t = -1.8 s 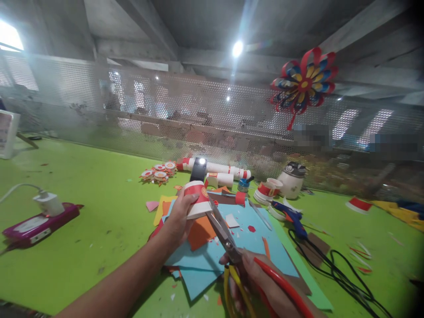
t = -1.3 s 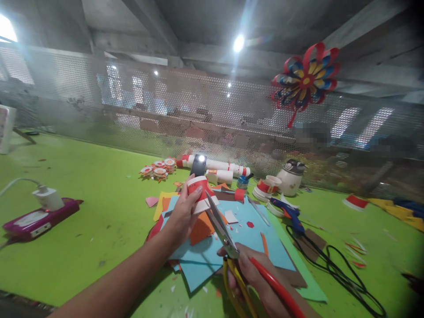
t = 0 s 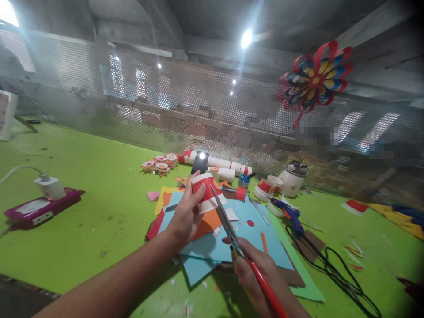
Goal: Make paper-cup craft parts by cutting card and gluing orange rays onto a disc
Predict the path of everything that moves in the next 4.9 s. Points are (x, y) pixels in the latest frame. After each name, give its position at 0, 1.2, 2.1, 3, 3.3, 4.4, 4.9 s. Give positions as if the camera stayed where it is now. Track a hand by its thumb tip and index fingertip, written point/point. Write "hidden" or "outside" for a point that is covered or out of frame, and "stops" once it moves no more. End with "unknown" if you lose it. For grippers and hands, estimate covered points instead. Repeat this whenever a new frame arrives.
red and white paper cup: (207, 193) (208, 195) (210, 196) (212, 199) (211, 198) (213, 202) (204, 188)
left hand: (206, 185)/(201, 173) (206, 187)/(201, 176) (209, 190)/(205, 175) (210, 192)/(206, 177) (210, 190)/(205, 176) (211, 192)/(211, 180) (204, 181)/(204, 177)
right hand: (235, 255)/(220, 247) (230, 251)/(217, 252) (233, 251)/(218, 253) (234, 250)/(223, 260) (235, 250)/(221, 255) (232, 251)/(231, 270) (237, 253)/(222, 249)

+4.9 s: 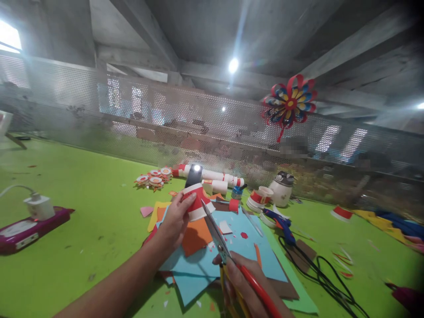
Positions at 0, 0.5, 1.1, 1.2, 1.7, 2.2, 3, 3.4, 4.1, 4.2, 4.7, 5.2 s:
red and white paper cup: (197, 201) (194, 200) (200, 202) (202, 202) (206, 202) (202, 197) (200, 197) (197, 199) (197, 199) (195, 200) (197, 200) (199, 188)
large scissors with red and yellow handles: (225, 253) (230, 246) (233, 246) (233, 245) (236, 249) (235, 252) (238, 251) (236, 252) (232, 257) (233, 257) (238, 248) (244, 237)
left hand: (198, 194)/(197, 190) (194, 197)/(190, 186) (199, 203)/(195, 189) (201, 204)/(195, 187) (202, 203)/(200, 186) (194, 190)/(196, 188) (193, 193)/(195, 183) (191, 194)/(193, 185) (194, 193)/(197, 188) (194, 193)/(196, 189) (191, 188)/(196, 187) (194, 185)/(193, 177)
right hand: (229, 263)/(216, 262) (234, 248)/(219, 258) (239, 251)/(222, 254) (238, 252)/(223, 252) (230, 255)/(225, 249) (226, 262)/(224, 248) (231, 256)/(226, 249) (229, 261)/(224, 249) (225, 271)/(221, 254) (226, 269)/(222, 254) (238, 252)/(227, 249) (236, 244)/(234, 238)

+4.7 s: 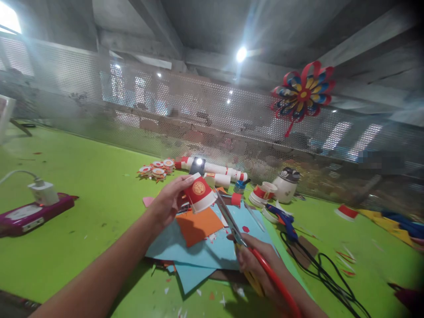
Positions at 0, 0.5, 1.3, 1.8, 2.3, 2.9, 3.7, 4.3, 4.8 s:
red and white paper cup: (200, 193) (202, 180) (207, 189) (206, 193) (204, 194) (208, 202) (213, 196) stops
large scissors with red and yellow handles: (240, 242) (247, 232) (247, 228) (239, 238) (236, 238) (232, 239) (234, 245) stops
left hand: (194, 180)/(199, 180) (197, 177)/(197, 169) (203, 190)/(201, 182) (203, 196)/(202, 186) (202, 202)/(200, 187) (201, 212)/(205, 194) (206, 202)/(205, 191) stops
right hand: (240, 246)/(228, 242) (239, 238)/(236, 232) (240, 236)/(246, 226) (228, 247)/(235, 233) (227, 250)/(234, 234) (223, 254)/(230, 234) (225, 251)/(226, 238) (228, 250)/(227, 254) (228, 251)/(227, 256)

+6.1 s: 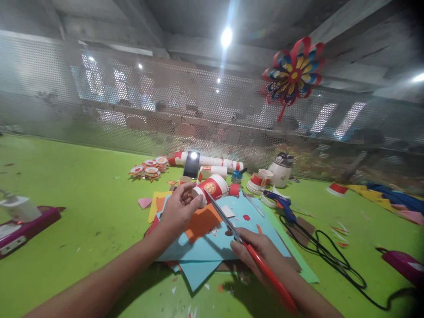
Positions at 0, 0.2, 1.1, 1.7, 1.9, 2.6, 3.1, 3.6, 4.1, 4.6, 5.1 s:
left hand: (204, 195)/(198, 187) (206, 197)/(196, 190) (206, 197)/(201, 192) (207, 199)/(200, 190) (209, 202)/(202, 192) (204, 196)/(199, 192) (206, 199)/(201, 194) stops
right hand: (231, 243)/(226, 243) (231, 244)/(225, 244) (231, 243)/(224, 246) (230, 243)/(225, 244) (231, 241)/(224, 242) (229, 243)/(225, 244) (230, 246)/(227, 248) (231, 242)/(225, 240) (229, 243)/(227, 249) (229, 243)/(227, 250) (227, 243)/(231, 255)

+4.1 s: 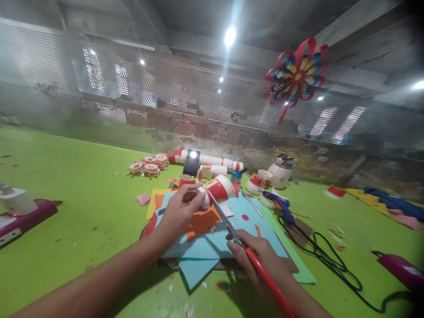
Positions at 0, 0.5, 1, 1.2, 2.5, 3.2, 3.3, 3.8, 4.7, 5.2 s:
right hand: (228, 242)/(226, 247) (228, 242)/(226, 249) (227, 242)/(230, 254) (229, 241)/(229, 251) (230, 241)/(231, 256) (227, 245)/(231, 253) (227, 243)/(228, 248) (227, 244)/(228, 254) (227, 244)/(227, 252) (229, 244)/(225, 249)

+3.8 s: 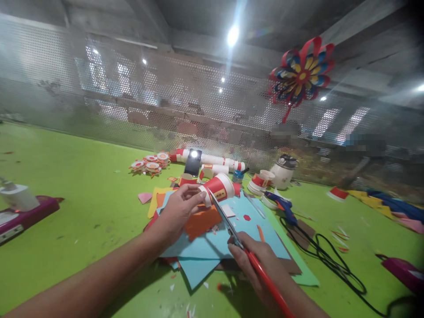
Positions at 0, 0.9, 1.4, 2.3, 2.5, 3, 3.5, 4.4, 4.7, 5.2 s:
left hand: (208, 191)/(204, 191) (210, 193)/(206, 187) (209, 194)/(205, 188) (212, 199)/(209, 184) (211, 199)/(208, 184) (209, 194)/(205, 186) (211, 196)/(206, 191) (212, 198)/(205, 190) (212, 197)/(204, 188) (209, 200)/(207, 188)
right hand: (230, 244)/(230, 255) (230, 245)/(229, 253) (231, 245)/(227, 250) (232, 244)/(226, 247) (232, 245)/(228, 249) (231, 244)/(225, 246) (231, 245)/(229, 252) (232, 245)/(230, 252) (230, 244)/(231, 254) (231, 244)/(228, 248)

